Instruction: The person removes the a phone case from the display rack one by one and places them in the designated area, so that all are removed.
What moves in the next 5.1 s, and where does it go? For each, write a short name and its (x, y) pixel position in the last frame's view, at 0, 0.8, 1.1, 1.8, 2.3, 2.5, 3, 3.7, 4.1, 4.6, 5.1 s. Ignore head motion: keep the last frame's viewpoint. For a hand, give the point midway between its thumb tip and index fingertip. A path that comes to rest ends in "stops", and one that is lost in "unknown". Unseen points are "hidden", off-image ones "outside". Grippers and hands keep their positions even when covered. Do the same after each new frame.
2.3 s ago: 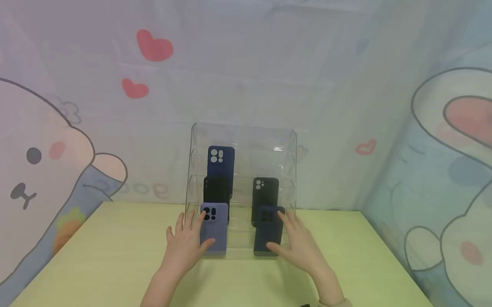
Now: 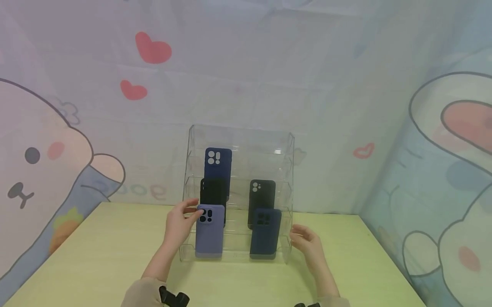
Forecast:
lavender phone case: (210, 231) (210, 231) (210, 231) (212, 230) (210, 230) (212, 226) (226, 223) (250, 247) (263, 259) (276, 275) (284, 286)
left hand: (202, 201) (204, 203) (205, 203) (206, 204) (205, 205) (205, 201) (215, 197) (236, 215) (249, 226) (262, 238) (270, 248)

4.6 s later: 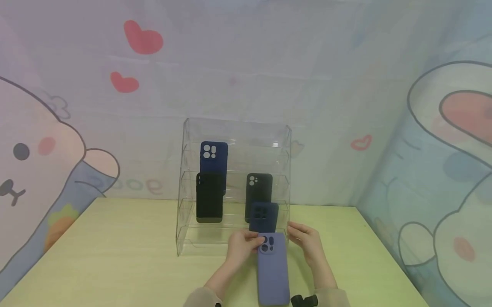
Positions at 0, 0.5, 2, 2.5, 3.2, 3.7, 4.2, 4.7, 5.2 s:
lavender phone case: (273, 268) (281, 279) (284, 286) stops
left hand: (260, 232) (267, 242) (269, 252) (266, 250) (250, 203) (253, 202) (254, 205) (253, 205) (248, 200)

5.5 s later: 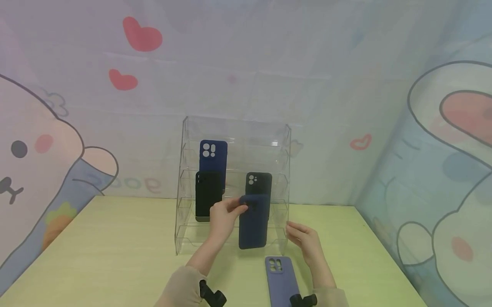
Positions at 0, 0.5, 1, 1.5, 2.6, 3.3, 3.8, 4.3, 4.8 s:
navy blue phone case: (254, 222) (252, 242) (251, 267) (253, 281) (254, 285) stops
left hand: (245, 199) (242, 213) (243, 234) (244, 247) (243, 259) (237, 244) (222, 214) (205, 185) (199, 174)

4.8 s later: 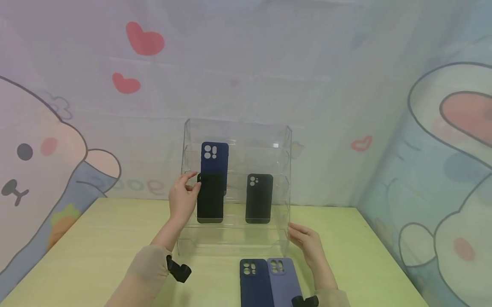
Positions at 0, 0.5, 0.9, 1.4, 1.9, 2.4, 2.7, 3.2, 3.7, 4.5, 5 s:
black phone case: (210, 198) (210, 198) (210, 199) (211, 199) (210, 199) (210, 193) (212, 207) (215, 237) (219, 264) (221, 284) (223, 287)
left hand: (200, 176) (203, 174) (203, 177) (203, 180) (203, 183) (201, 178) (202, 187) (207, 214) (213, 239) (217, 256) (217, 260)

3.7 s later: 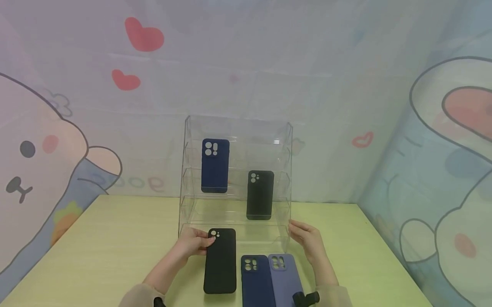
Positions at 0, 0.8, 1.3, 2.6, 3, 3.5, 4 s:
black phone case: (221, 260) (223, 280) (224, 283) stops
left hand: (214, 235) (218, 253) (219, 256) (216, 250) (225, 217) (237, 188) (243, 178)

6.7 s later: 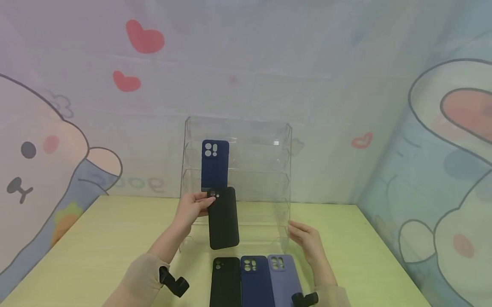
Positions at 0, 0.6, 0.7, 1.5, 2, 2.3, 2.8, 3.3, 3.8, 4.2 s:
black phone case: (223, 217) (208, 253) (205, 258) (196, 281) stops
left hand: (214, 194) (204, 226) (202, 230) (194, 252) (193, 254) (192, 257) (191, 258) (193, 242) (205, 196) (209, 171)

